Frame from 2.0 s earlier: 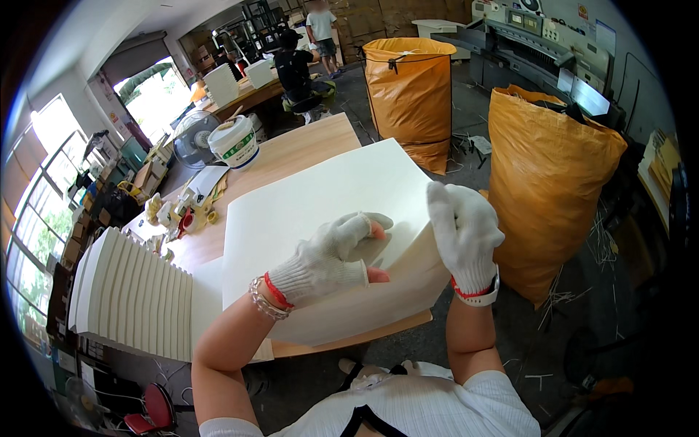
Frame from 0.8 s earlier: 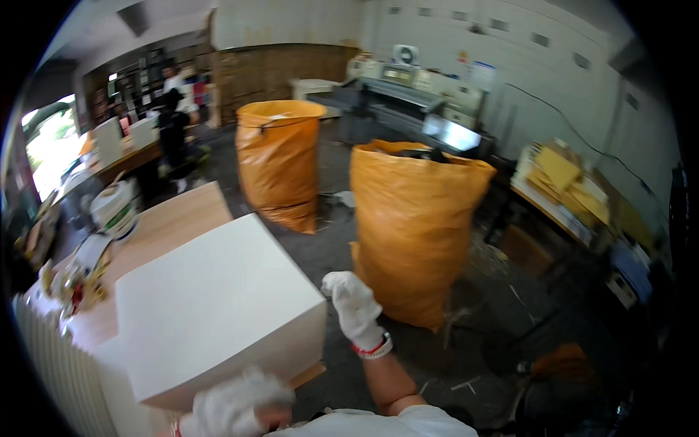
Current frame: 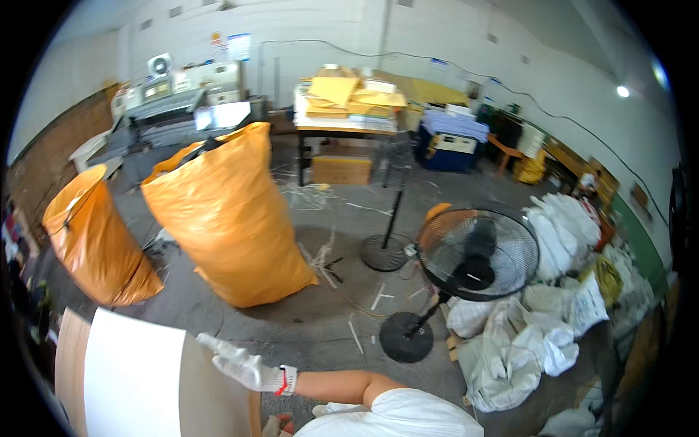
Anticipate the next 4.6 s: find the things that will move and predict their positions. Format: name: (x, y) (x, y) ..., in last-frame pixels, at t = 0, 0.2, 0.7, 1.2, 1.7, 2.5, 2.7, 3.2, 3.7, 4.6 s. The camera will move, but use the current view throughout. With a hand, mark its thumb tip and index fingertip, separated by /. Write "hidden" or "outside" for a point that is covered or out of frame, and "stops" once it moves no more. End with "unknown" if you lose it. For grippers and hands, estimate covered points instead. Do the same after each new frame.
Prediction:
batch of white paper sheets: (133, 377) (133, 377) (133, 377) (111, 402) (111, 396) (111, 403) stops
left hand: (292, 418)/(278, 407) (291, 427)/(274, 415) outside (163, 401)/(157, 398) (165, 409)/(156, 407) (176, 401)/(158, 391) (178, 402)/(153, 385) (179, 402)/(157, 383) (174, 401)/(159, 385) (171, 404)/(157, 375)
right hand: (216, 363)/(204, 335) (220, 341)/(205, 334) (173, 317)/(173, 313) (135, 345)/(147, 333) (146, 327)/(129, 315) (141, 325)/(127, 313) (139, 322)/(130, 312) (135, 323)/(137, 322) (139, 323)/(135, 320) (136, 322)/(146, 326)

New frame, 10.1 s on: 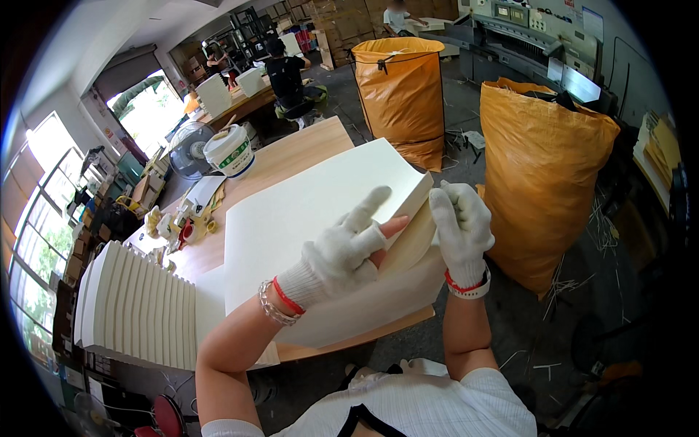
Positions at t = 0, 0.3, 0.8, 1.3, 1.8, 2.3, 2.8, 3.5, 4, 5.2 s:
batch of white paper sheets: (320, 213) (320, 214) (320, 213) (321, 212) (322, 212) (322, 210) (321, 211) (313, 224) (298, 240) (164, 260)
left hand: (380, 264)/(384, 243) (382, 265)/(379, 246) (379, 267)/(383, 245) (379, 262)/(384, 247) (375, 258)/(384, 246) (379, 267)/(383, 247) (377, 270)/(385, 249) (385, 262)/(388, 231) (336, 200)/(332, 178) (197, 300)/(165, 286)
right hand: (435, 192)/(439, 206) (434, 190)/(438, 204) (436, 192)/(438, 203) (436, 194)/(439, 207) (436, 197)/(439, 208) (437, 197)/(441, 208) (437, 199)/(443, 210) (396, 266)/(392, 246) (458, 239)/(465, 221) (254, 318)/(247, 313)

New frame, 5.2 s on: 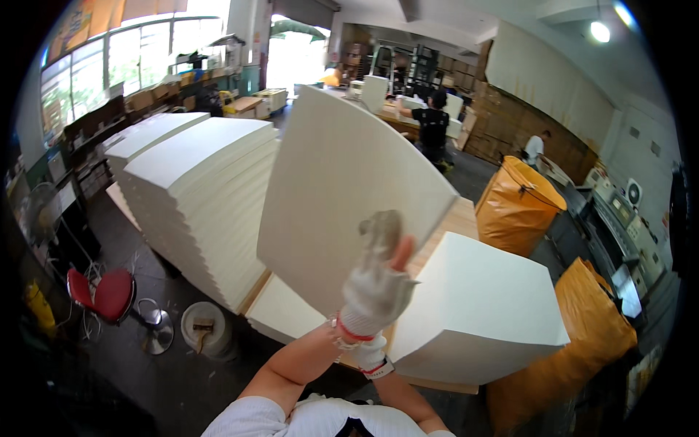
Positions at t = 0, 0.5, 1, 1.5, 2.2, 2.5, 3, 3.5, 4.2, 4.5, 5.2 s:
batch of white paper sheets: (339, 202) (300, 287) (307, 288) (307, 287) (308, 288) (307, 287) (346, 273) stops
batch of white paper sheets: (491, 290) (491, 290) (491, 290) (491, 290) (491, 290) (491, 290) (491, 290) (489, 290) (509, 283) (508, 282) (503, 283)
left hand: (403, 275)/(396, 241) (264, 272)/(256, 266) (258, 287)/(250, 277) (243, 325)/(245, 309) (237, 321)/(243, 309) (233, 319)/(236, 308) (292, 284)/(295, 267) (500, 335)/(516, 322) (520, 330)/(525, 330) (518, 330)/(523, 324) (521, 327)/(540, 312)
right hand: (362, 312)/(351, 302) (327, 324)/(339, 315) (325, 337)/(341, 321) (326, 353)/(334, 335) (323, 355)/(332, 346) (320, 355)/(327, 347) (488, 329)/(492, 320) (548, 341)/(551, 341) (561, 311)/(560, 312) stops

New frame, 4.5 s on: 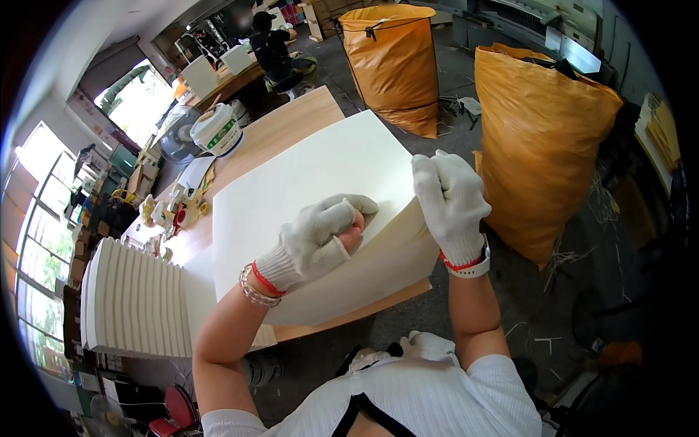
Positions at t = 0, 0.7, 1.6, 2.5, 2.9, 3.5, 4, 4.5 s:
left hand: (356, 243)/(349, 234) (352, 240)/(365, 200) (366, 246)/(375, 213) (369, 249)/(383, 212) (366, 248)/(380, 220) (368, 245)/(380, 218) (365, 242)/(378, 219) (363, 242)/(371, 225)
right hand: (414, 176)/(413, 162) (419, 170)/(416, 165) (416, 171)/(414, 168) (413, 172)/(413, 164) (413, 171)/(412, 171) (414, 170)/(415, 169) (417, 168)/(417, 174) (419, 167)/(420, 175)

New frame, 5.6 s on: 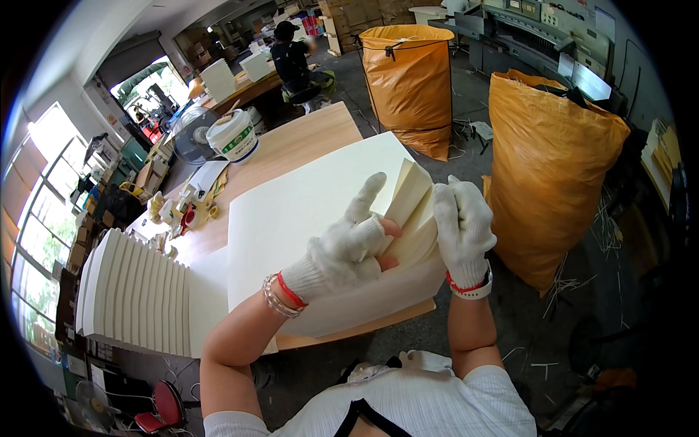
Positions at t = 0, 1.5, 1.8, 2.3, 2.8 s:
left hand: (385, 255)/(394, 235) (383, 258)/(373, 251) (383, 255)/(376, 247) (385, 264)/(388, 246) (383, 265)/(391, 246)

